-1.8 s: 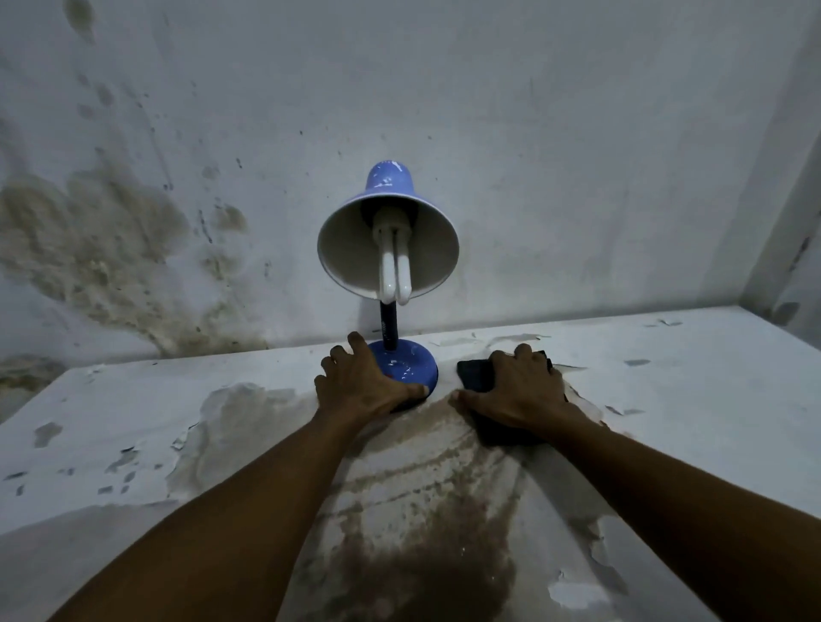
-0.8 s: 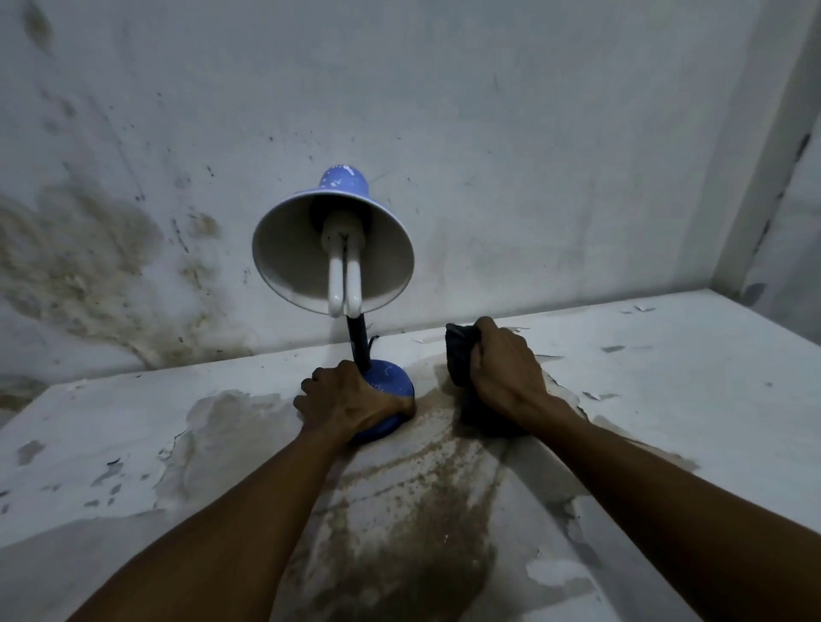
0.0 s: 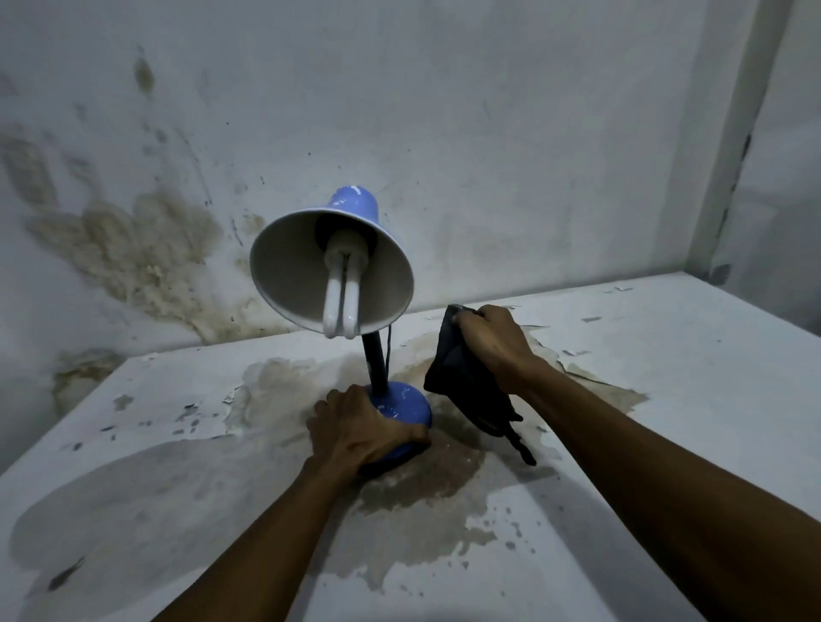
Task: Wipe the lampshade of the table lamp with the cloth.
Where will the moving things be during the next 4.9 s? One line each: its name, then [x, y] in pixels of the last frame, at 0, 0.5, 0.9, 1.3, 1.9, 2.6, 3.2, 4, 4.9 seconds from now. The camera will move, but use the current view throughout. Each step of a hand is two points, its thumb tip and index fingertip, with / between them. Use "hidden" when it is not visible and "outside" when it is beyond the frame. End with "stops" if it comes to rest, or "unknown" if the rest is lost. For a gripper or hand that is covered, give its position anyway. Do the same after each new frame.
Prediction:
blue table lamp: [344, 298] [322, 323] [319, 329] [319, 325] [302, 294] [282, 294] [262, 294] [282, 319] [274, 325]
black cloth: [468, 378] [464, 390] [437, 355] [418, 299] [357, 212] [359, 246] [312, 278] [286, 284] [252, 290]
left hand: [433, 429]/[376, 396] [416, 462]/[377, 403] [407, 474]/[366, 395] [195, 305]/[203, 302] [308, 290]/[208, 234] [265, 297]/[195, 255] [236, 305]/[183, 246] [222, 286]/[220, 275] [210, 295]/[224, 267]
right hand: [458, 317]/[459, 332] [432, 366]/[452, 356] [417, 312]/[424, 306] [416, 242]/[415, 232] [366, 194]/[308, 184] [390, 239]/[341, 197] [331, 276]/[300, 230] [276, 225]/[253, 224] [230, 248]/[218, 267]

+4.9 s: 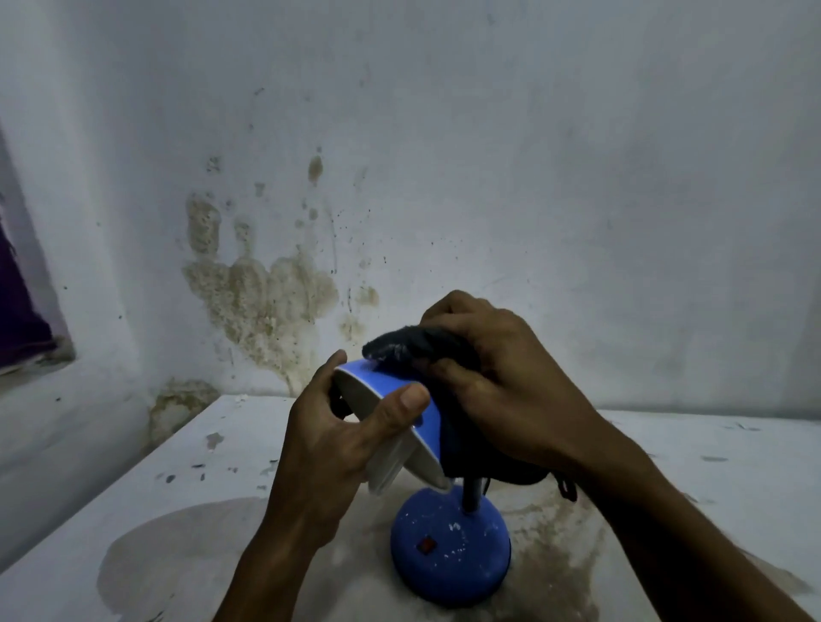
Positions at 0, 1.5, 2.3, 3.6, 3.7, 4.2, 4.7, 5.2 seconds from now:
blue table lamp: [423, 421] [408, 362] [408, 400] [413, 398] [416, 400] [423, 386] [408, 390] [377, 372]
black cloth: [455, 404] [443, 447] [467, 444] [473, 386] [480, 372] [466, 388] [438, 364] [476, 440]
left hand: [418, 402]/[383, 353] [388, 375]/[381, 359] [389, 378]/[383, 362] [384, 386]/[381, 360] [384, 381]/[381, 356] [465, 446]/[376, 345] [466, 447]/[382, 340] [451, 440]/[394, 348]
right hand: [417, 348]/[400, 363] [451, 426]/[416, 372] [490, 404]/[447, 360] [498, 363]/[471, 315] [507, 344]/[473, 297] [451, 342]/[412, 322] [426, 344]/[379, 327] [466, 384]/[398, 361]

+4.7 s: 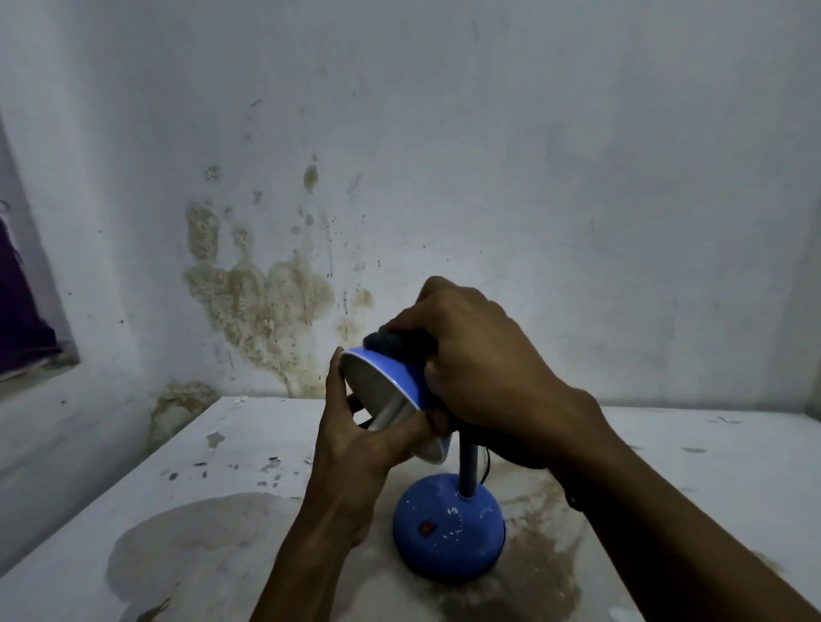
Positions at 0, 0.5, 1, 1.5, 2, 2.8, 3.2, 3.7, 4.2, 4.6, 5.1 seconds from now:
blue table lamp: [398, 385] [368, 369] [404, 390] [412, 385] [412, 381] [422, 382] [413, 382] [409, 380] [400, 382] stops
black cloth: [423, 359] [456, 426] [459, 411] [471, 390] [450, 459] [443, 511] [438, 491] [455, 465] [490, 412] [432, 425] [443, 420]
left hand: [447, 433]/[373, 339] [434, 427]/[384, 346] [435, 431]/[384, 347] [434, 427]/[380, 345] [426, 423]/[377, 347] [438, 420]/[373, 344] [425, 414]/[373, 345] [412, 419]/[378, 345] [391, 405]/[384, 362] [384, 398]/[384, 357] [381, 395]/[387, 354]
right hand: [412, 341]/[369, 326] [446, 376]/[385, 356] [459, 364]/[396, 334] [485, 367]/[433, 332] [474, 425]/[457, 372] [466, 449]/[455, 415] [459, 421]/[456, 384] [462, 400]/[451, 389] [506, 362]/[505, 349] [441, 421]/[429, 405] [449, 399]/[445, 387]

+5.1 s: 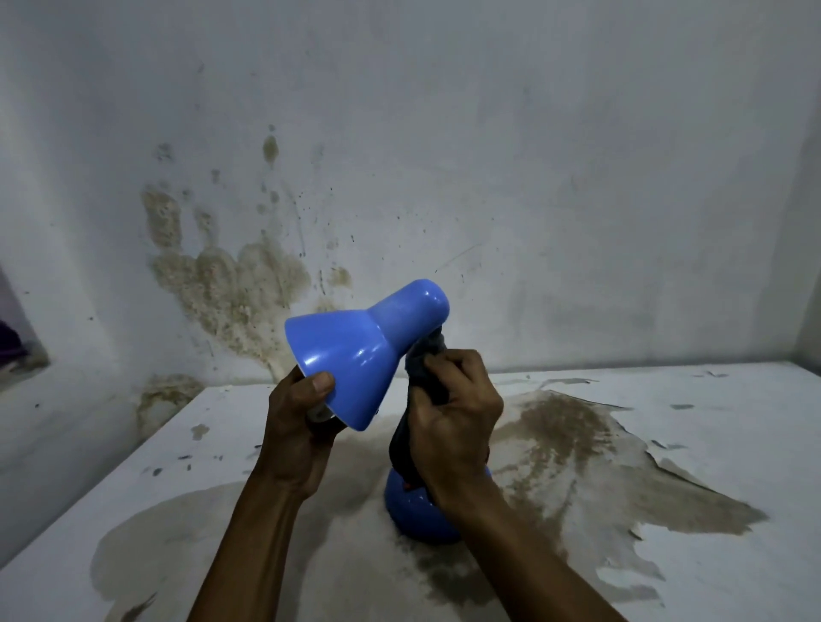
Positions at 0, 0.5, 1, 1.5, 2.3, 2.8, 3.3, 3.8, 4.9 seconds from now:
blue table lamp: [361, 359] [363, 358] [366, 356] [362, 360] [355, 367] [356, 361] [381, 348] [387, 351] [446, 341]
black cloth: [418, 398] [426, 398] [463, 333] [467, 355] [456, 309] [451, 316] [454, 355] [397, 470] [493, 412]
left hand: [334, 378]/[351, 333] [339, 384]/[357, 340] [349, 384]/[361, 344] [329, 386]/[360, 349] [350, 380]/[361, 336] [352, 371]/[365, 339] [363, 365]/[373, 338] [367, 372]/[377, 340] [494, 378]/[390, 331]
right hand: [424, 375]/[419, 363] [428, 371]/[425, 357] [453, 274]/[440, 275] [457, 292]/[436, 295] [405, 341]/[379, 313] [409, 344]/[389, 308] [453, 339]/[462, 302] [418, 384]/[402, 374] [488, 404]/[519, 344]

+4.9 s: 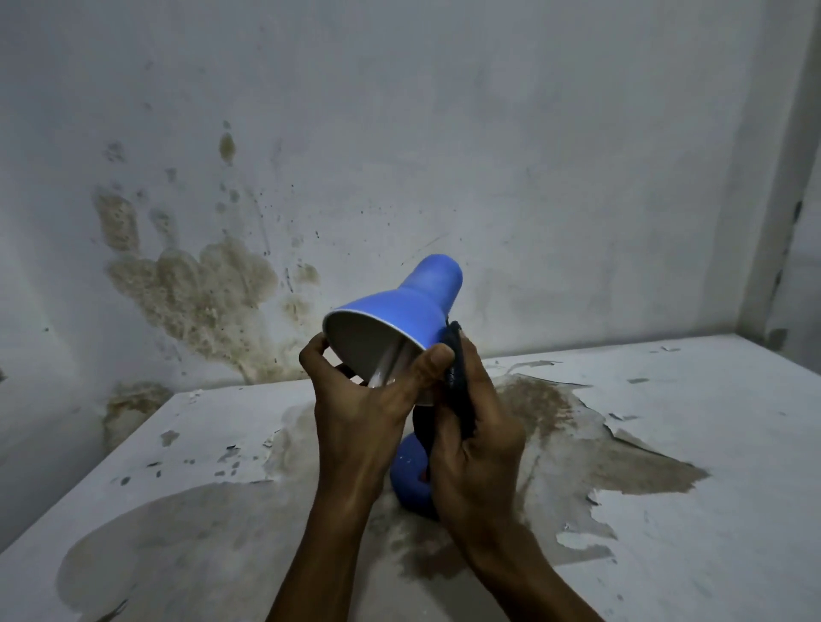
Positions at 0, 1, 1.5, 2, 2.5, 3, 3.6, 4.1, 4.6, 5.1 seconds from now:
blue table lamp: [404, 328] [470, 320] [476, 320] [473, 321] [473, 321] [476, 318] [505, 322] [462, 336] [498, 318] [486, 318]
black cloth: [446, 391] [517, 390] [515, 416] [472, 503] [438, 490] [348, 319] [454, 293] [486, 307] [452, 279] [443, 266]
left hand: [441, 358]/[347, 321] [488, 373]/[474, 349] [477, 379]/[471, 356] [465, 465]/[450, 453] [423, 466]/[422, 427] [342, 293]/[327, 259] [479, 314]/[484, 257] [532, 330]/[548, 258] [495, 275]/[504, 256] [488, 245]/[482, 278]
right hand: [442, 384]/[468, 325] [512, 297]/[470, 313] [517, 356]/[478, 353] [451, 454]/[427, 450] [436, 428]/[430, 424] [469, 357]/[534, 243] [471, 371]/[532, 235] [468, 345]/[544, 232] [472, 369]/[552, 220] [466, 372]/[566, 218]

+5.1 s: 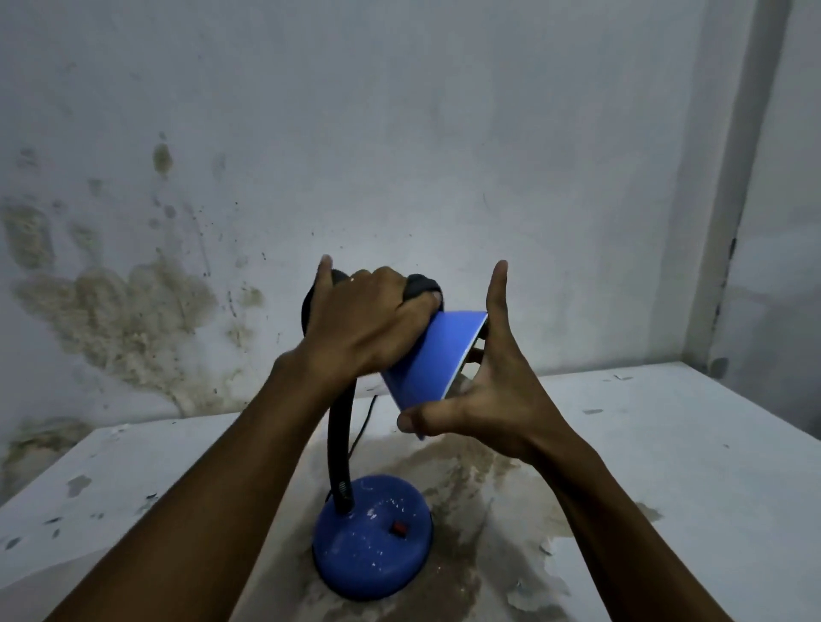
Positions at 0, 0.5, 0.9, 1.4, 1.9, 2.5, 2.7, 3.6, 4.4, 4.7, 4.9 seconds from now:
blue table lamp: [430, 359] [427, 363] [420, 362] [408, 365] [408, 358] [414, 362] [409, 361] [410, 361] [415, 362] [405, 358] [416, 357]
black cloth: [385, 301] [413, 312] [392, 315] [419, 358] [366, 324] [349, 330] [314, 336] [334, 360] [339, 374] [340, 387] [364, 405]
left hand: [432, 281]/[428, 313] [470, 295]/[482, 304] [473, 269]/[452, 323] [455, 378]/[480, 323] [429, 283]/[391, 315] [335, 279]/[349, 301] [288, 300]/[306, 299] [329, 357]/[339, 354] [336, 371]/[344, 353] [327, 382]/[336, 362] [347, 403]/[356, 378]
right hand: [403, 425]/[511, 255] [403, 413]/[506, 252] [394, 423]/[514, 252] [383, 393]/[447, 290] [384, 423]/[494, 249] [403, 440]/[481, 266] [397, 440]/[471, 267] [397, 439]/[451, 285] [384, 434]/[453, 298] [380, 428]/[443, 297] [386, 422]/[453, 299]

